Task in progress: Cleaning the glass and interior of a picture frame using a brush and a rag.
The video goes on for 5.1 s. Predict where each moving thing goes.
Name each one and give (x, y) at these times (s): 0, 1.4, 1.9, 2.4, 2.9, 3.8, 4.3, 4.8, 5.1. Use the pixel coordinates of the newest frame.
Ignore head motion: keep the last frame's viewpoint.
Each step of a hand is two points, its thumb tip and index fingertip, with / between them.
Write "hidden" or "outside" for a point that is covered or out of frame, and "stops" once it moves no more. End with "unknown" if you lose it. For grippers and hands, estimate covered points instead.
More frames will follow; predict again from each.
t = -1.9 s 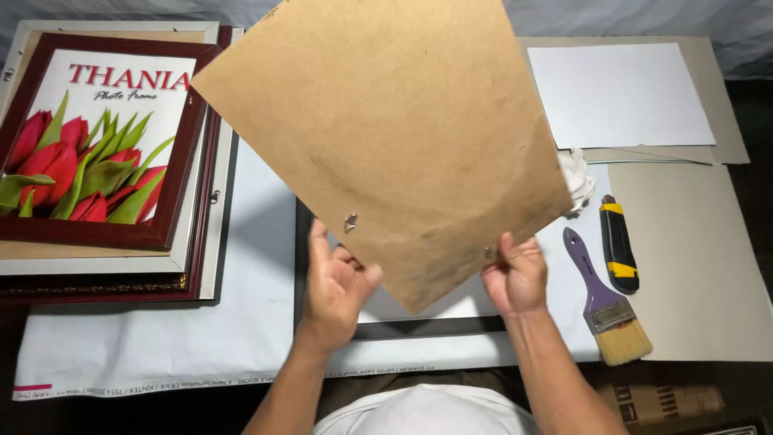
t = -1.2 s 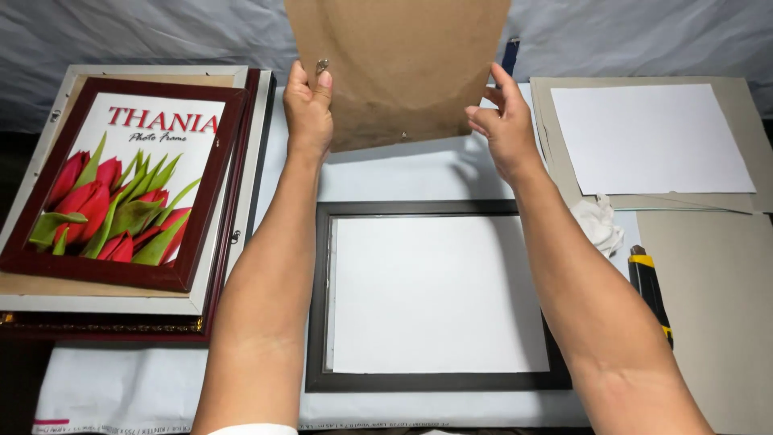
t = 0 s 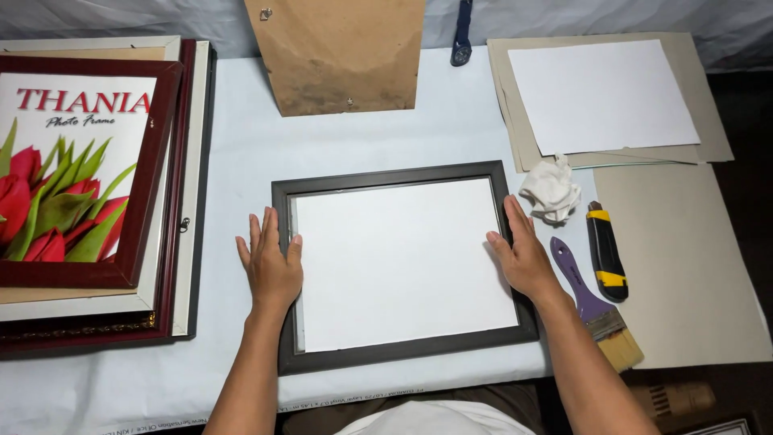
purple-handled paintbrush: (594, 312) (393, 168) (304, 228) (342, 218) (495, 209) (550, 277) (633, 296) (578, 304) (578, 304)
left hand: (296, 236)/(273, 210) (266, 247)/(251, 218) (280, 244)/(270, 223) (295, 240)/(278, 221) (290, 240)/(279, 220) (291, 239)/(282, 218) (289, 242)/(283, 220) (310, 286)/(292, 267) (317, 291)/(291, 273)
right hand: (487, 232)/(505, 200) (385, 163)/(384, 148) (322, 245)/(298, 239) (337, 211)/(339, 204) (488, 221)/(486, 206) (543, 276)/(541, 271) (620, 275)/(637, 297) (494, 279)/(506, 263) (487, 271)/(501, 259)

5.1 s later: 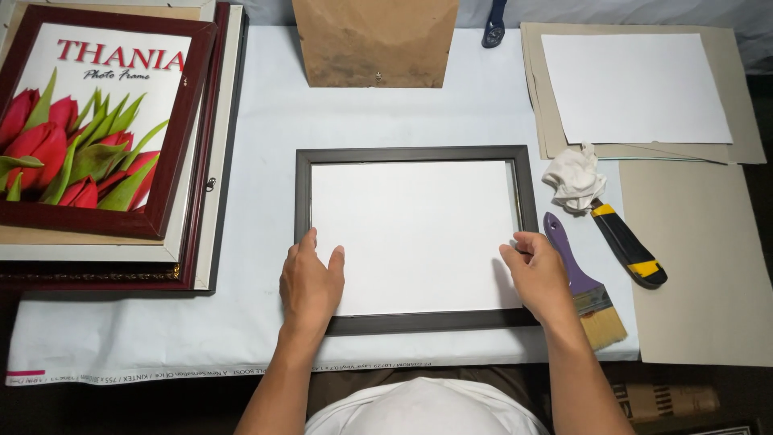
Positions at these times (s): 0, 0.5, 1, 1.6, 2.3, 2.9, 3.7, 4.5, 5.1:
purple-handled paintbrush: (587, 290) (587, 290) (587, 290) (587, 290) (587, 290) (587, 290) (587, 290) (587, 290) (605, 279)
calendar sheet with white back: (414, 237) (417, 236) (432, 227) (459, 301) (732, 202) outside (714, 260) (693, 259) (693, 259)
left hand: (336, 252)/(312, 234) (334, 254)/(309, 236) (336, 247)/(308, 228) (342, 259)/(330, 260) (315, 230)/(295, 204) stops
right hand: (504, 250)/(518, 240) (512, 241)/(518, 232) (546, 257)/(543, 244) (557, 275)/(561, 261) outside outside (711, 347)/(724, 355) (716, 329)/(723, 345) (597, 285)/(619, 298)

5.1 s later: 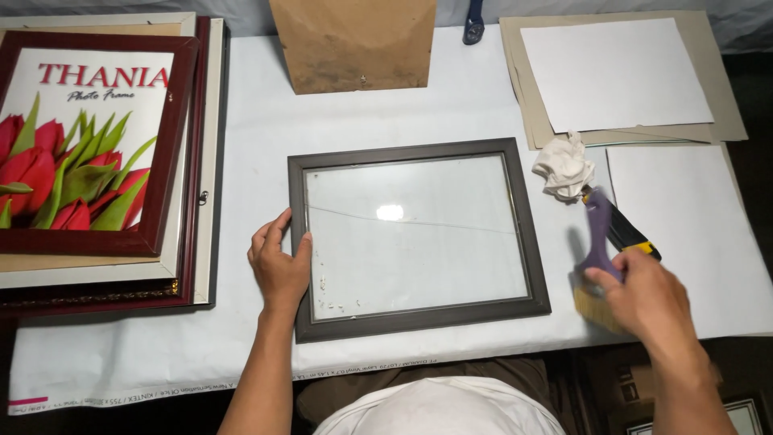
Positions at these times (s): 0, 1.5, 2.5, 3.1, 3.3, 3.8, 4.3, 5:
purple-handled paintbrush: (598, 266) (414, 223) (339, 327) (346, 326) (505, 266) (337, 227) (476, 187) (524, 148)
left hand: (306, 238)/(289, 213) (293, 238)/(284, 214) (265, 238)/(267, 217) (304, 231)/(282, 213) (306, 234)/(286, 215) stops
right hand: (590, 272)/(613, 284) (408, 236)/(407, 210) (336, 337)/(318, 340) (346, 335)/(320, 325) (496, 275)/(493, 266) (326, 237)/(326, 205) (460, 187)/(462, 160) (513, 163)/(517, 140)

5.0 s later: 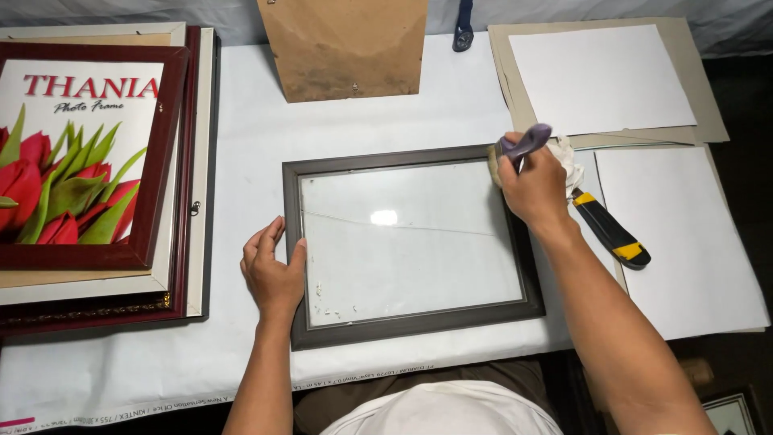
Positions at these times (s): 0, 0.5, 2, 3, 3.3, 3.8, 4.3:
purple-handled paintbrush: (513, 150) (594, 270) (588, 291) stops
white rag: (565, 163) (565, 163) (565, 163) (428, 229) (458, 214) (448, 175) (467, 180)
left hand: (301, 244)/(281, 221) (301, 245)/(280, 222) (298, 242)/(277, 221) (429, 249)/(427, 245) (348, 232)/(348, 208) (288, 216)/(282, 197) (288, 217)/(282, 198)
right hand: (503, 165)/(506, 141) (584, 276)/(580, 244) (566, 229)/(579, 216) (438, 234)/(418, 226) (457, 209)/(455, 196) (443, 171)/(454, 168) (462, 193)/(467, 181)

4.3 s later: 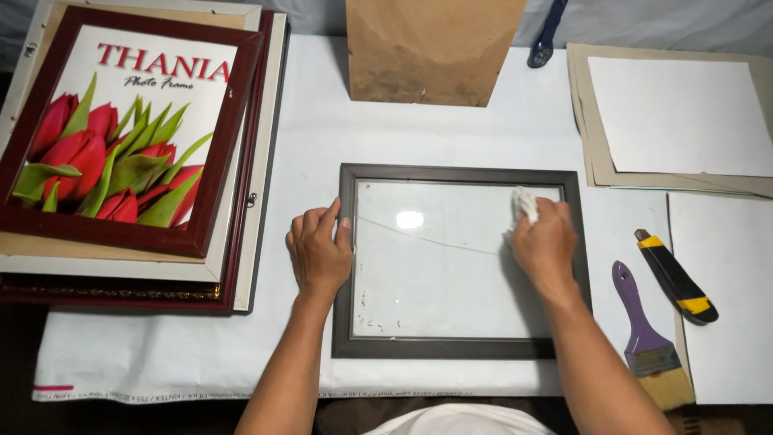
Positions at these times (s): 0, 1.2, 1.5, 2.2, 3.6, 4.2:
white rag: (524, 205) (433, 235) (430, 250) (458, 283) (409, 188) (439, 268)
left hand: (344, 223)/(340, 202) (340, 231)/(338, 213) (342, 235)/(339, 215) (338, 238)/(336, 222) (422, 354)/(361, 288) (430, 353)/(362, 286)
right hand: (525, 223)/(532, 210) (432, 258)/(434, 231) (430, 246)/(432, 225) (458, 282)/(460, 260) (430, 203)/(403, 185) (443, 278)/(425, 259)

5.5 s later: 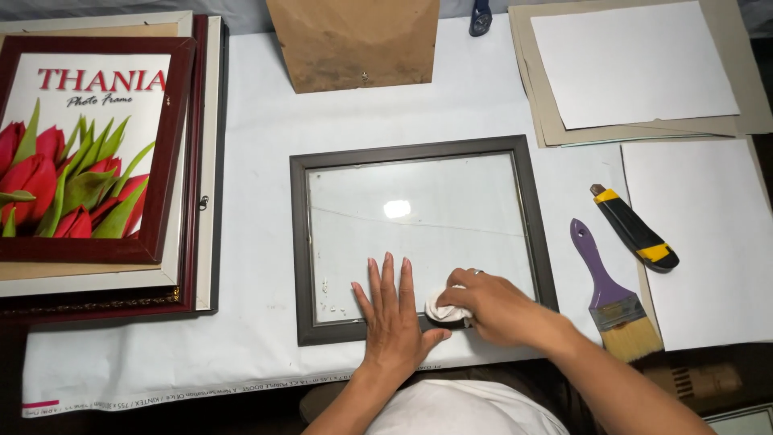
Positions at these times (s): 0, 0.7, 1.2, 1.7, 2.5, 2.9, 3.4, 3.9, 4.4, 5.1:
white rag: (447, 308) (474, 303) (480, 250) (426, 318) (296, 182) (305, 173) (334, 173) (390, 168) (457, 158) (507, 151)
left hand: (451, 336)/(406, 262) (470, 331)/(437, 255) (475, 331)/(445, 254) (390, 303)/(417, 266) (299, 192)/(283, 176) (314, 185)/(297, 173) (347, 186)/(328, 174) (398, 186)/(384, 169) (460, 180)/(447, 159) (499, 165)/(501, 158)
right hand: (481, 310)/(438, 306) (507, 305)/(467, 299) (507, 259)/(480, 247) (436, 314)/(420, 294) (504, 185)/(518, 164) (512, 173)/(522, 154) (516, 174)/(522, 154) (523, 180)/(522, 151) stops

